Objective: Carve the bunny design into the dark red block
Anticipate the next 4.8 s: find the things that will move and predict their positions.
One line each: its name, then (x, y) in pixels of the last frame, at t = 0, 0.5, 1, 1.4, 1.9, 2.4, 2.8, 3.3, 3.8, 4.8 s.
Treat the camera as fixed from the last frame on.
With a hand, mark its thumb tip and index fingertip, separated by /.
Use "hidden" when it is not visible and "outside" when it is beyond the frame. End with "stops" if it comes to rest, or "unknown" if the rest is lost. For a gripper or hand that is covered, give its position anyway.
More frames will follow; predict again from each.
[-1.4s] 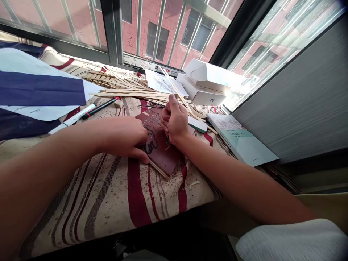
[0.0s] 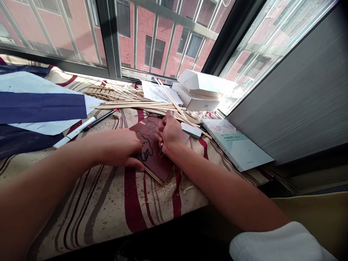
wooden-handled carving knife: (166, 132) (168, 126) (164, 124) (166, 129) (165, 126) (165, 126) (156, 127) (178, 123) (170, 124) (169, 128)
left hand: (139, 167)/(123, 160) (139, 167)/(123, 160) (143, 167)/(125, 158) (140, 166)/(124, 160) (138, 167)/(124, 160) (140, 167)/(125, 161) (138, 166)/(127, 161) (140, 165)/(126, 158) (145, 169)/(154, 147) (148, 170)/(163, 149)
right hand: (171, 100)/(169, 120) (163, 96)/(166, 119) (157, 94)/(162, 117) (165, 94)/(168, 118) (159, 92)/(164, 118) (158, 93)/(163, 118) (155, 93)/(160, 122) (179, 80)/(175, 106) (155, 97)/(162, 113) (165, 98)/(172, 119)

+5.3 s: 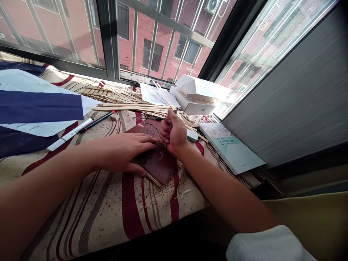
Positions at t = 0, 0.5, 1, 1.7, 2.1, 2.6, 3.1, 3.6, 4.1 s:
left hand: (146, 173)/(158, 149) (148, 173)/(157, 151) (144, 174)/(154, 151) (146, 173)/(154, 152) (146, 173)/(155, 151) (144, 173)/(154, 150) (145, 173)/(156, 151) (142, 170)/(154, 144) (138, 161)/(145, 146)
right hand: (167, 96)/(173, 122) (162, 98)/(168, 121) (176, 109)/(176, 125) (158, 97)/(165, 121) (175, 100)/(174, 125) (179, 92)/(179, 120) (164, 95)/(169, 121) (165, 99)/(171, 123) (166, 102)/(172, 124)

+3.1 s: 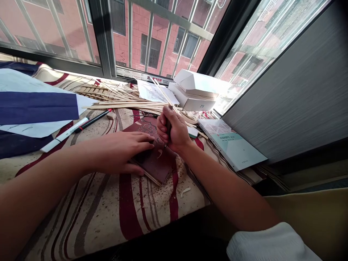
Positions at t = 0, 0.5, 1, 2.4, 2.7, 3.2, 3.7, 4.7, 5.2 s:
wooden-handled carving knife: (169, 127) (168, 129) (167, 128) (170, 130) (170, 129) (171, 128) (176, 124) (169, 122) (164, 126)
left hand: (143, 172)/(154, 149) (140, 169)/(152, 142) (136, 160)/(143, 144) (137, 162)/(145, 142) (133, 162)/(142, 143) (134, 162)/(144, 142) (135, 162)/(145, 144) (143, 167)/(156, 148) (142, 171)/(157, 147)
right hand: (160, 90)/(166, 119) (161, 96)/(169, 120) (162, 98)/(170, 121) (172, 101)/(174, 123) (170, 103)/(174, 122) (167, 99)/(172, 121) (176, 89)/(179, 115) (157, 85)/(165, 113) (152, 94)/(163, 118)

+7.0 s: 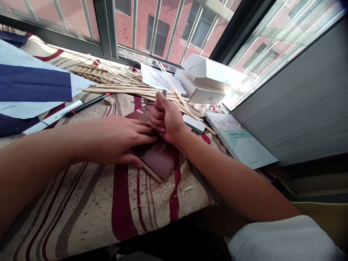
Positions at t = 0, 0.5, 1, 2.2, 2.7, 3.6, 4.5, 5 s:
wooden-handled carving knife: (163, 115) (167, 113) (162, 117) (174, 115) (172, 116) (172, 116) (137, 134) (139, 138)
right hand: (152, 82)/(160, 104) (156, 75)/(160, 100) (155, 76)/(159, 104) (159, 76)/(175, 105) (166, 76)/(174, 105) (166, 74)/(173, 108) (133, 139)/(125, 137) (174, 110)/(169, 107)

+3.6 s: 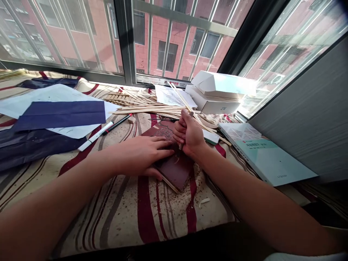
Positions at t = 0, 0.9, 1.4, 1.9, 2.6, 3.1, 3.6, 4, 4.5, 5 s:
wooden-handled carving knife: (185, 130) (155, 147) (156, 149) (158, 150) (159, 150) (158, 156) (159, 161) stops
slim metal chisel: hidden hidden (180, 120) (175, 117) (199, 98) (192, 164) (189, 172) (191, 172) (188, 169) (188, 171)
left hand: (164, 180)/(175, 153) (144, 143)/(153, 143) (145, 146)/(154, 150) (146, 147)/(157, 149) (151, 152)/(163, 154) (164, 153)/(169, 150) (167, 157)/(173, 150) stops
right hand: (179, 96)/(186, 123) (152, 151)/(146, 150) (187, 122)/(183, 119) (180, 120)/(171, 118) (198, 108)/(192, 108) (216, 169)/(196, 161) (215, 188)/(194, 169) (220, 185)/(194, 167) (208, 185)/(188, 164) (209, 185)/(190, 168)

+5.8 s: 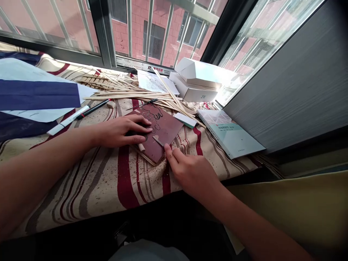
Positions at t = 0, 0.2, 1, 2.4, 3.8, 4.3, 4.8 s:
wooden-handled carving knife: (139, 144) (139, 146) (139, 143) (139, 143) (140, 144) (137, 139) (146, 133)
slim metal chisel: (163, 147) (169, 150) (163, 147) (164, 148) (167, 150) (175, 132) (173, 117)
left hand: (146, 141)/(154, 135) (146, 140)/(154, 135) (146, 140)/(154, 134) (147, 140)/(154, 134) (148, 141)/(154, 135) (137, 136)/(151, 133) (144, 131)/(145, 134)
right hand: (180, 159)/(165, 146) (184, 159)/(170, 147) (181, 162)/(164, 146) (183, 163)/(164, 147) (185, 164)/(167, 148) (187, 141)/(176, 130) (174, 119)/(167, 113)

